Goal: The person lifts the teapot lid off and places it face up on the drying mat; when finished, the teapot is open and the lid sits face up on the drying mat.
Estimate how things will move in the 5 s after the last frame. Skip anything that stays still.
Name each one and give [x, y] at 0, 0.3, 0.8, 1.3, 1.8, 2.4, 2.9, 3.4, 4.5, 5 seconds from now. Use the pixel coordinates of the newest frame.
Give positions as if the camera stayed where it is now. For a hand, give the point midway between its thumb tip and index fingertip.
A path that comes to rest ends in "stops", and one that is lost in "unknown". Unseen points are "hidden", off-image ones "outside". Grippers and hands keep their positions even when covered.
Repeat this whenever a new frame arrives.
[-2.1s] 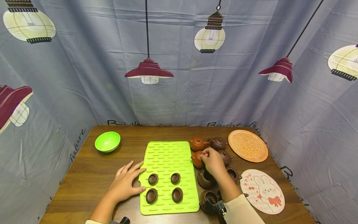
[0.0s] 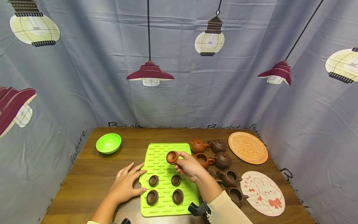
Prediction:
orange clay teapot lid: [172, 157] [164, 159] [156, 162] [154, 166] stops
right hand: [176, 159] [168, 161] [160, 163] [159, 166] [159, 168] [163, 163] [175, 156] [196, 151] [228, 153] [228, 156]

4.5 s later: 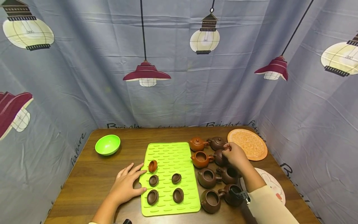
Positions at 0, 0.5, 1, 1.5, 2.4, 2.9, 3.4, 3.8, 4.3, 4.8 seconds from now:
dark brown teapot lid: [220, 155] [221, 154] [221, 154] [221, 153] [210, 149] [203, 150] [191, 148] [182, 151] [175, 159] [173, 165]
right hand: [227, 150] [227, 154] [227, 154] [227, 153] [216, 152] [206, 149] [193, 149] [186, 152] [181, 161] [180, 165]

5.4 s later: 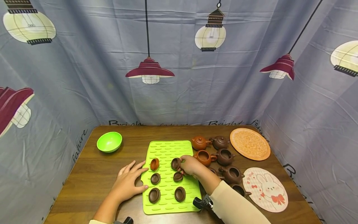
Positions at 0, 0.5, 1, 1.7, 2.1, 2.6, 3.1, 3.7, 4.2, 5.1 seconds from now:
small orange clay teapot lid: [199, 139] [199, 139] [199, 139] [198, 139] [198, 138] [197, 135] [192, 136] [178, 138] [164, 142] [157, 150]
right hand: [182, 166] [190, 152] [203, 140] [202, 140] [203, 138] [202, 137] [196, 137] [183, 138] [168, 142] [162, 151]

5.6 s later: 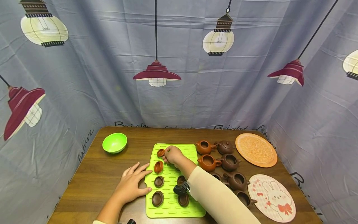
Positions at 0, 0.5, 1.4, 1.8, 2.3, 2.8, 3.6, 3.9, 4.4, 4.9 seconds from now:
small dark brown teapot lid: [225, 144] [225, 144] [225, 144] [225, 144] [225, 144] [226, 144] [230, 141] [231, 139] [223, 137] [200, 140]
right hand: [167, 154] [172, 150] [207, 141] [226, 141] [231, 145] [231, 145] [235, 143] [235, 141] [226, 139] [205, 140]

